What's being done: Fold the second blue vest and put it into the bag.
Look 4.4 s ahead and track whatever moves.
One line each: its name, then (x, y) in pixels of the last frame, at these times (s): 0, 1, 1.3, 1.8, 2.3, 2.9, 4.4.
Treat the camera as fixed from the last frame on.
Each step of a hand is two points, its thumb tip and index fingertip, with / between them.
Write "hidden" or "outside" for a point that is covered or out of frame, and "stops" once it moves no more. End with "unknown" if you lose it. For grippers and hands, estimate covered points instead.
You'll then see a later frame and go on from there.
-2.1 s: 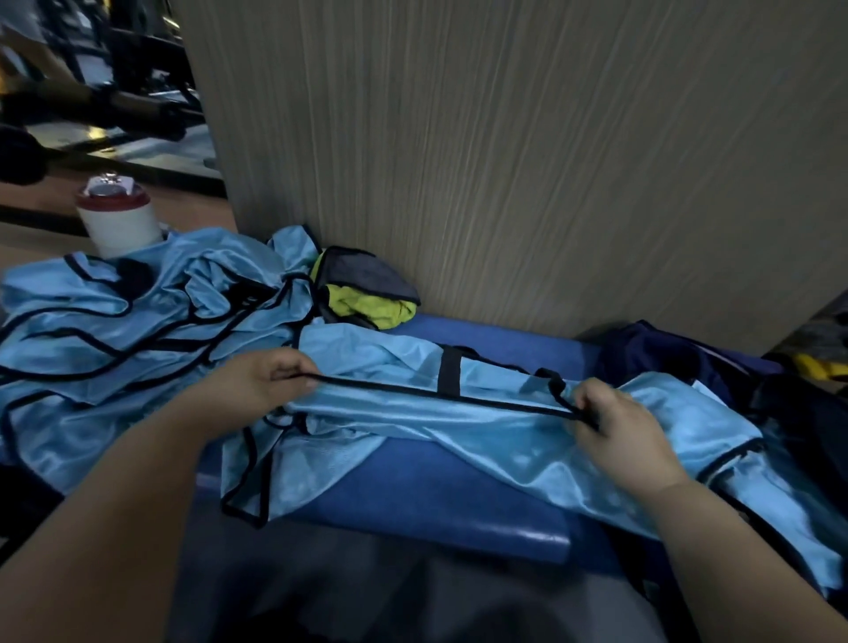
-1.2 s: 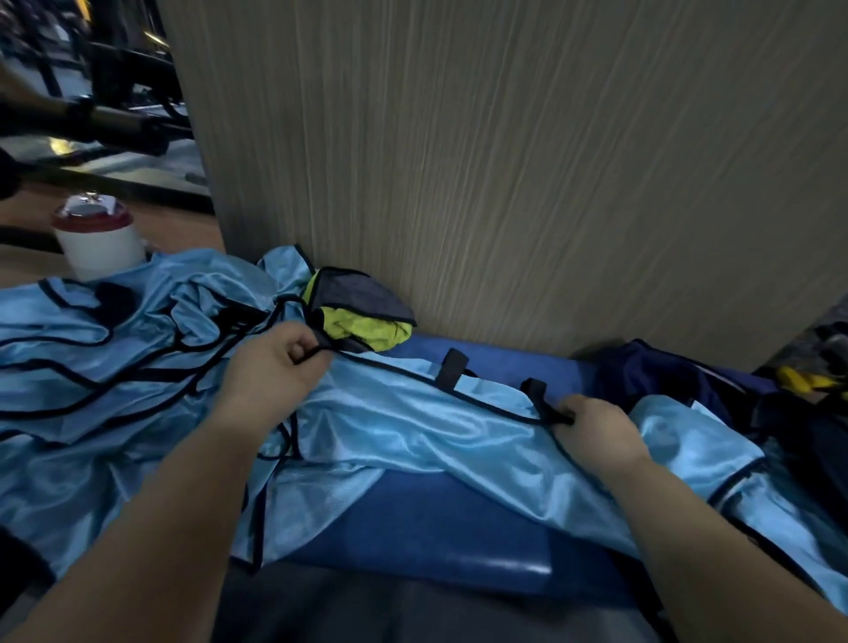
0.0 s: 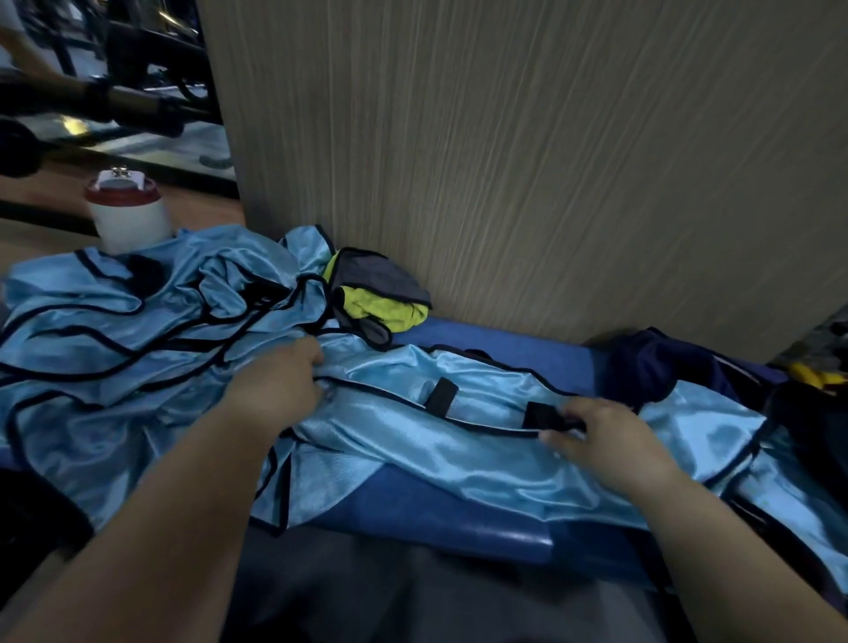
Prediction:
light blue satin vest with black trim: (464, 431) (489, 433) (493, 438) (492, 441) (489, 447) (510, 458) (595, 544)
left hand: (320, 382)/(316, 362) (402, 478)/(442, 413) (408, 486)/(430, 473) (398, 498)/(411, 491) (391, 495)/(437, 488) (409, 441)/(411, 444) (300, 485)/(298, 457)
right hand: (539, 433)/(551, 423) (557, 516)/(541, 473) (546, 539)/(551, 516) (562, 540)/(573, 501) (578, 570)/(561, 547) (596, 512)/(632, 519) outside

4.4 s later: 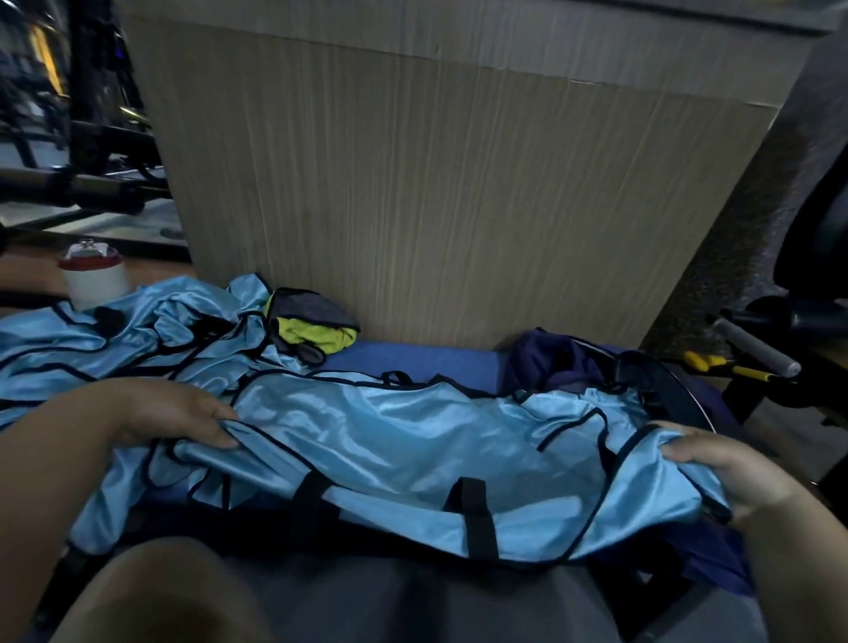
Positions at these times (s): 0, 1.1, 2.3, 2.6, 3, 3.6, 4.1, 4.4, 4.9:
light blue satin vest with black trim: (444, 461) (450, 435) (446, 422) (438, 421) (436, 427) (434, 424) (436, 426) (428, 427) (427, 426)
left hand: (233, 457)/(237, 447) (305, 402)/(303, 409) (290, 386)/(255, 360) (286, 415)/(226, 398) (263, 423)/(232, 399) (262, 408)/(251, 413) (261, 384)/(255, 396) (225, 401)/(219, 411) (456, 464)/(456, 433)
right hand: (670, 481)/(614, 445) (610, 405)/(621, 406) (608, 388)/(638, 374) (557, 411)/(576, 436) (559, 439)/(578, 433) (578, 439)/(581, 452) (526, 456)/(558, 421) (545, 453)/(568, 443) (617, 405)/(640, 436)

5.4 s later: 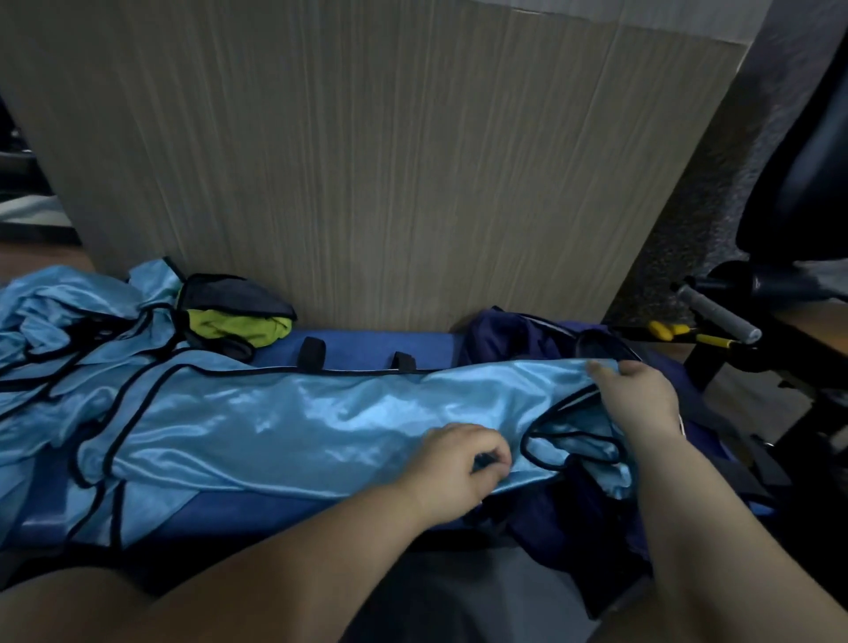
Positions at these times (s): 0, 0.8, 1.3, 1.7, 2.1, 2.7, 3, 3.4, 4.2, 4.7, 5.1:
light blue satin vest with black trim: (358, 428) (365, 428) (329, 427) (309, 424) (307, 436) (354, 441) (339, 453) (348, 453) (299, 443) (379, 435) (323, 444)
left hand: (506, 465)/(507, 467) (499, 433)/(493, 416) (427, 368)/(446, 363) (397, 373)/(389, 372) (365, 373)/(369, 367) (347, 364)/(352, 359) (346, 408)/(337, 394) (334, 406)/(323, 354) (394, 438)/(376, 395) (372, 419)/(362, 381) (287, 347)/(309, 371)
right hand: (595, 361)/(606, 384) (599, 352)/(612, 347) (499, 325)/(499, 292) (418, 365)/(415, 328) (420, 481)/(426, 412) (490, 439)/(439, 381) (478, 471)/(435, 447) (430, 460)/(447, 448) (445, 430)/(433, 403) (484, 361)/(472, 348) (306, 393)/(310, 357)

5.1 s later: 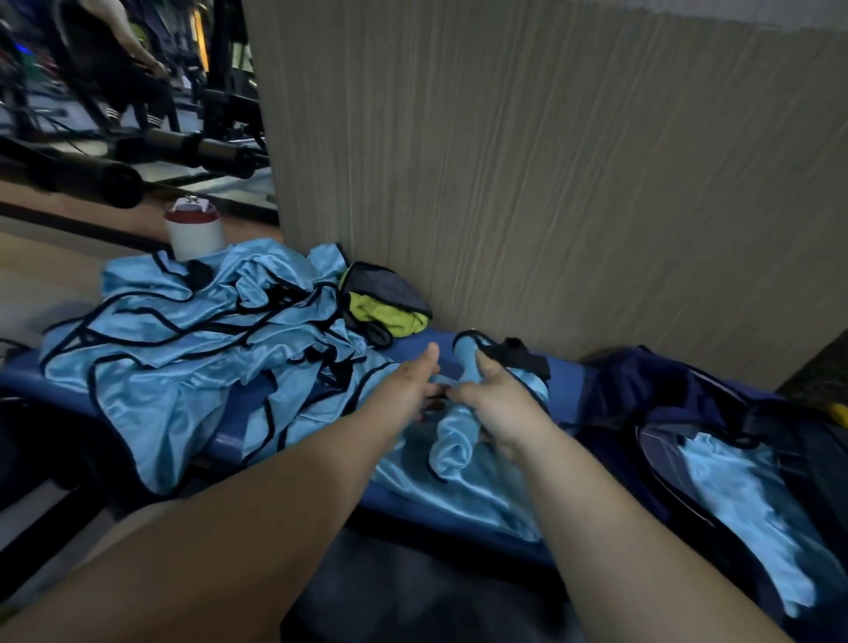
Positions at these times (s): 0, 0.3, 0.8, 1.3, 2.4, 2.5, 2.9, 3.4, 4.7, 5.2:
light blue satin vest with black trim: (450, 444) (429, 446) (414, 435) (439, 450) (444, 444) (446, 445) (440, 438) (439, 448) (452, 442) (474, 447)
left hand: (436, 344)/(445, 370) (407, 384)/(401, 364) (387, 399)/(400, 359) (437, 434)/(431, 383) (442, 452)/(434, 385) (442, 450)/(433, 385) (444, 447)/(426, 384) (439, 439)/(422, 386) (411, 399)/(413, 381) (466, 444)/(472, 421)
right hand: (446, 392)/(451, 359) (420, 420)/(420, 383) (409, 453)/(431, 399) (512, 410)/(512, 397) (506, 354)/(511, 383) (514, 361)/(517, 367) (473, 373)/(498, 348) (459, 447)/(470, 398) (532, 433)/(523, 443) (531, 424)/(542, 427)

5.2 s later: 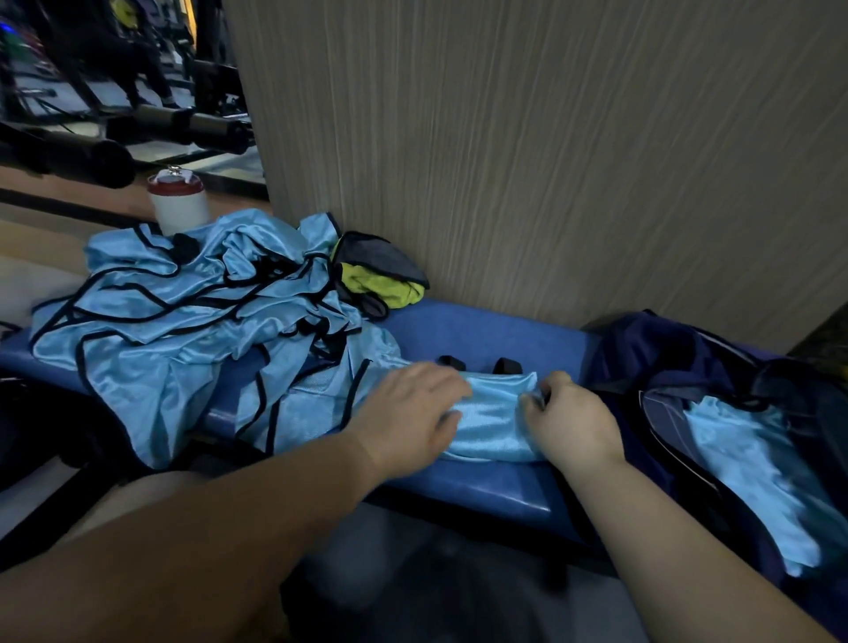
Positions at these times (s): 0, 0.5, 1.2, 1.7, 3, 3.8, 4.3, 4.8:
light blue satin vest with black trim: (470, 416) (454, 420) (468, 424) (525, 413) (559, 390) (774, 413) (766, 445) (771, 457)
left hand: (461, 413)/(468, 390) (425, 398)/(451, 370) (431, 402)/(441, 367) (486, 372)/(467, 385) (545, 349)/(531, 335) (740, 405)/(692, 343) (743, 457)/(704, 397) (730, 456)/(713, 397)
right hand: (530, 392)/(541, 395) (495, 423)/(481, 389) (484, 418)/(492, 426) (531, 385)/(516, 395) (552, 358)/(543, 348) (766, 396)/(800, 362) (758, 446)/(809, 391) (741, 424)/(704, 385)

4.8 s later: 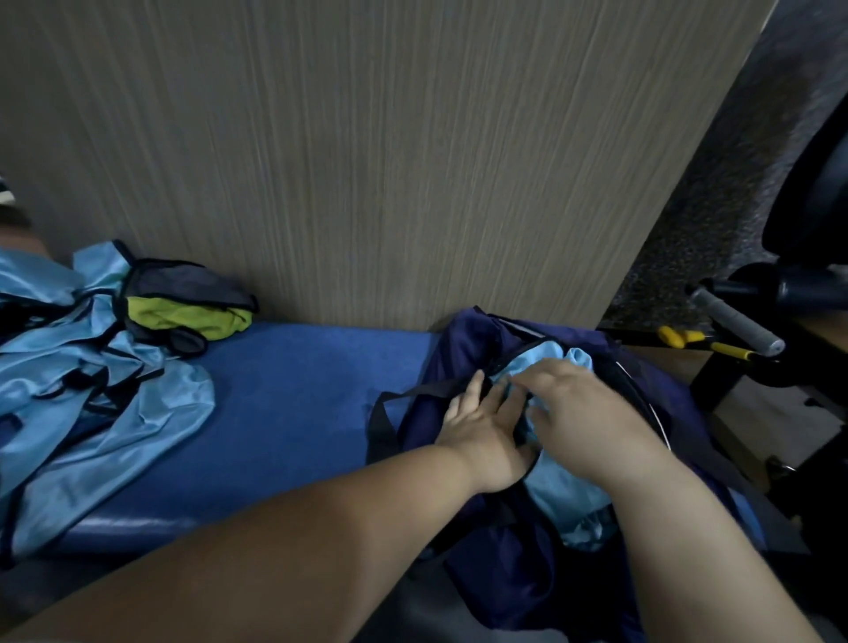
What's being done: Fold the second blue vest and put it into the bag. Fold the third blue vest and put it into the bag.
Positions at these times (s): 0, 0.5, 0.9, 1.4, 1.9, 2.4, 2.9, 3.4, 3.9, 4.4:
light blue satin vest with black trim: (554, 431) (555, 427) (546, 434) (538, 450) (549, 429) (535, 449) (505, 413) hidden hidden hidden
light blue satin vest with black trim: hidden hidden hidden hidden hidden hidden hidden (17, 337) outside (51, 328)
left hand: (538, 434)/(525, 378) (534, 431)/(510, 374) (508, 419)/(509, 370) (467, 386)/(465, 361) (477, 355)/(471, 367) (464, 344)/(458, 360) (182, 370)/(178, 356) (1, 317)/outside (17, 309)/(36, 315) (110, 372)/(126, 360)
right hand: (531, 404)/(502, 371) (527, 422)/(531, 370) (511, 424)/(525, 384) (509, 398)/(509, 365) (499, 402)/(513, 366) (503, 365)/(505, 360) (217, 431)/(223, 393) (97, 423)/(113, 379) (80, 350)/(104, 320) (200, 318)/(194, 313)

